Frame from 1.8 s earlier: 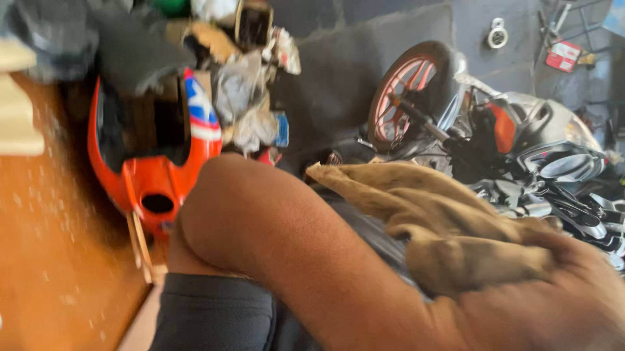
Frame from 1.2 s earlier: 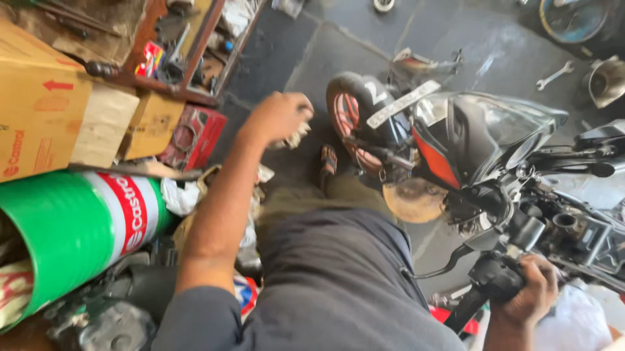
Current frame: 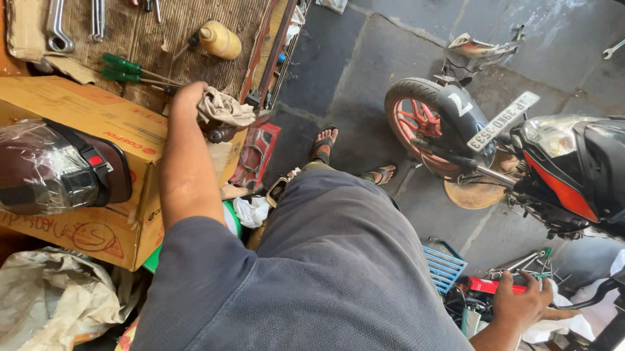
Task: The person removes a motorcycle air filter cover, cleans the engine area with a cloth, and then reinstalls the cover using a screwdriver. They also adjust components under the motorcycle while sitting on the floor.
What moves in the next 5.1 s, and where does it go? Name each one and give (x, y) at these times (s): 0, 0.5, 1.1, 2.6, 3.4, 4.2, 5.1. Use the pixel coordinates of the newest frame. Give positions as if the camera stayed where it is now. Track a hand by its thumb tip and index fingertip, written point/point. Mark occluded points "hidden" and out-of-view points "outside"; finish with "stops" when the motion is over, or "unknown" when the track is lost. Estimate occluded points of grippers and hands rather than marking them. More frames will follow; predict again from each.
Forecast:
beige cloth rag: (225, 108) (252, 127) (444, 157) outside (607, 220) (572, 248) (618, 281)
long green-handled screwdriver: (143, 70) (158, 50) (420, 258) outside outside outside outside
left hand: (215, 76)/(220, 86) (234, 99)/(236, 94) (429, 193)/(441, 202) outside outside (599, 253)/(586, 243) outside/(618, 257)
right hand: (506, 274)/(521, 275) (522, 264)/(534, 266) (448, 264)/(452, 234) (601, 276)/(596, 266) (593, 253)/(589, 243) (617, 234)/(601, 227) outside

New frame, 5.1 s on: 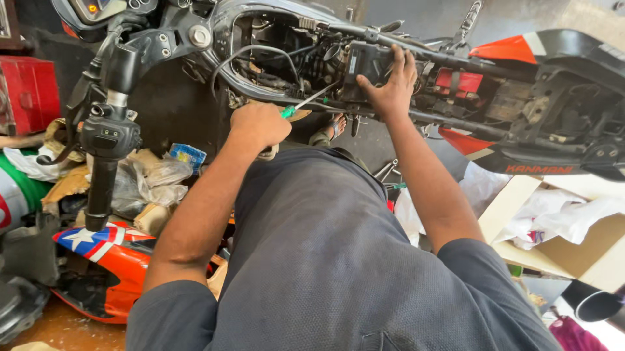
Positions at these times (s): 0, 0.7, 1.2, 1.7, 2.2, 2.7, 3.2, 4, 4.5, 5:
beige cloth rag: (269, 151) hidden hidden hidden hidden (260, 130) (264, 129) (270, 101) (274, 86) (275, 93)
long green-handled screwdriver: (298, 106) (301, 102) (297, 95) (294, 91) (295, 93) (290, 88) (293, 87) (302, 72) (290, 92) (302, 81)
left hand: (278, 122)/(275, 124) (283, 121)/(278, 116) (276, 114)/(279, 108) (273, 112)/(275, 106) (274, 113)/(277, 102) (266, 104)/(271, 98) (270, 105)/(276, 98) (293, 81)/(286, 77) (281, 105)/(285, 87) (291, 88)/(293, 77)
right hand: (359, 80)/(396, 45) (360, 81)/(397, 47) (362, 81)/(399, 48) (360, 82)/(400, 48) (360, 83)/(399, 49) (360, 83)/(399, 49) (359, 83)/(398, 50) (356, 75)/(392, 56) stops

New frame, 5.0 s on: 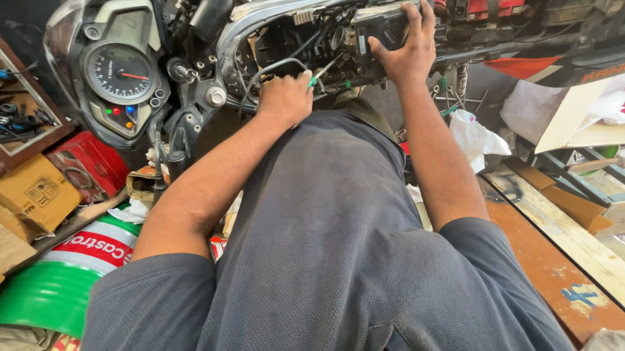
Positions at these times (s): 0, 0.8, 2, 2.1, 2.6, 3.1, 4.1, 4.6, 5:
beige cloth rag: (297, 105) (308, 129) (293, 192) (288, 194) (268, 201) (265, 205) (293, 150) (301, 126) (332, 123)
long green-handled screwdriver: (317, 77) hidden (309, 178) (305, 181) (298, 182) (296, 184) (329, 105) hidden hidden
left hand: (309, 90)/(306, 75) (306, 108)/(299, 97) (308, 196)/(298, 182) (306, 198)/(296, 184) (300, 198)/(292, 184) (298, 199)/(290, 186) (327, 125)/(326, 122) (338, 105)/(334, 97) (327, 94)/(322, 87)
right hand: (369, 42)/(407, 6) (368, 45)/outside (396, 69)/(354, 32) (396, 72)/(351, 33) (406, 69)/(361, 21) (397, 72)/(367, 18) (402, 77)/(359, 23) stops

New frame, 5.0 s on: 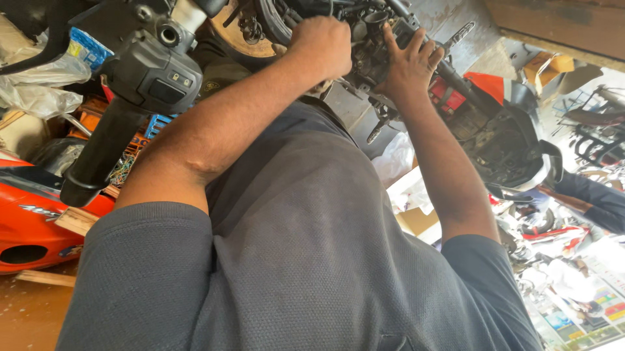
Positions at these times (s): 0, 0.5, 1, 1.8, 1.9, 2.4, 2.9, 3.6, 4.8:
beige cloth rag: (317, 86) (320, 81) (279, 59) (259, 67) (250, 73) (285, 108) (324, 142) (471, 123) (404, 68)
long green-handled screwdriver: hidden hidden hidden (321, 99) (313, 97) (359, 136) (368, 147) (491, 125) outside
black air filter box: (394, 57) (391, 57) (389, 55) (405, 64) (405, 64) (405, 64) (405, 64) (405, 64) (413, 58)
left hand: (338, 56)/(334, 45) (333, 48)/(329, 38) (340, 56)/(336, 50) (322, 102)/(309, 90) (325, 111)/(311, 89) (292, 84)/(297, 83) (321, 133)/(316, 124) (324, 114)/(324, 109) (427, 94)/(386, 53)
right hand: (377, 93)/(387, 25) (366, 86)/(384, 24) (366, 87)/(381, 24) (311, 103)/(320, 63) (303, 101)/(309, 67) (337, 130)/(344, 108) (354, 142)/(356, 130) (486, 120)/(505, 113) (453, 8)/(433, 2)

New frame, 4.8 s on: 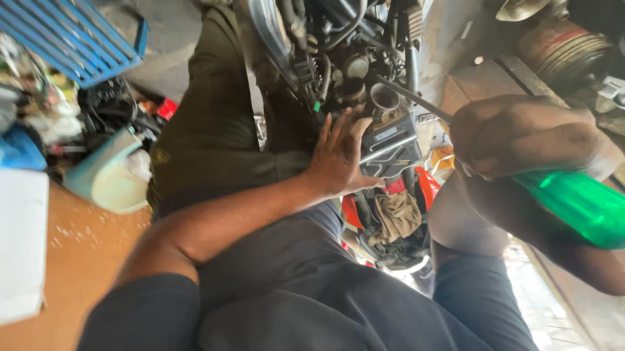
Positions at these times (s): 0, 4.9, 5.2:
long green-handled screwdriver: (493, 151) (422, 26) (405, 44)
black air filter box: (389, 144) (371, 134) (369, 133)
left hand: (378, 183)/(365, 116) (382, 198)/(391, 162) (383, 195)/(390, 159)
right hand: (514, 210)/(483, 160) (471, 0)/(470, 25) (463, 3)/(466, 27)

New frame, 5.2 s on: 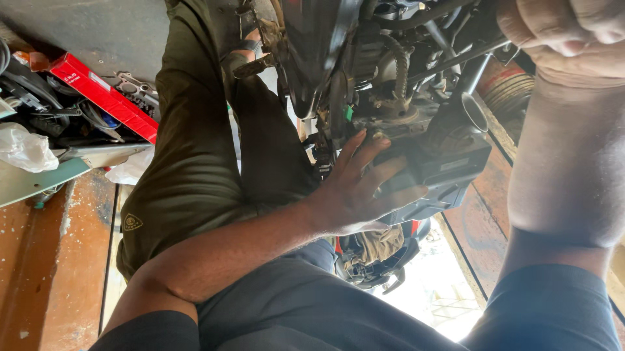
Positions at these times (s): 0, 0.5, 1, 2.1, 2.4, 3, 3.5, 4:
long green-handled screwdriver: (483, 50) (477, 47) (468, 84) (489, 167) (470, 179) (460, 165) (462, 148) (484, 257)
black air filter box: (430, 168) (430, 173) (429, 182) (408, 179) (408, 179) (384, 157) (385, 149) (412, 143)
left hand: (391, 230)/(423, 195) (406, 222)/(428, 204) (390, 232)/(425, 204) (448, 346)/(443, 341) outside (398, 228)/(392, 223) (391, 215)/(399, 213) (394, 210)/(394, 206)
right hand: (616, 8)/(580, 44) (607, 9)/(582, 44) (595, 124)/(555, 136) (544, 210)/(490, 184) (507, 224)/(469, 186) (476, 196)/(438, 151) (479, 169)/(439, 153) (545, 301)/(500, 257)

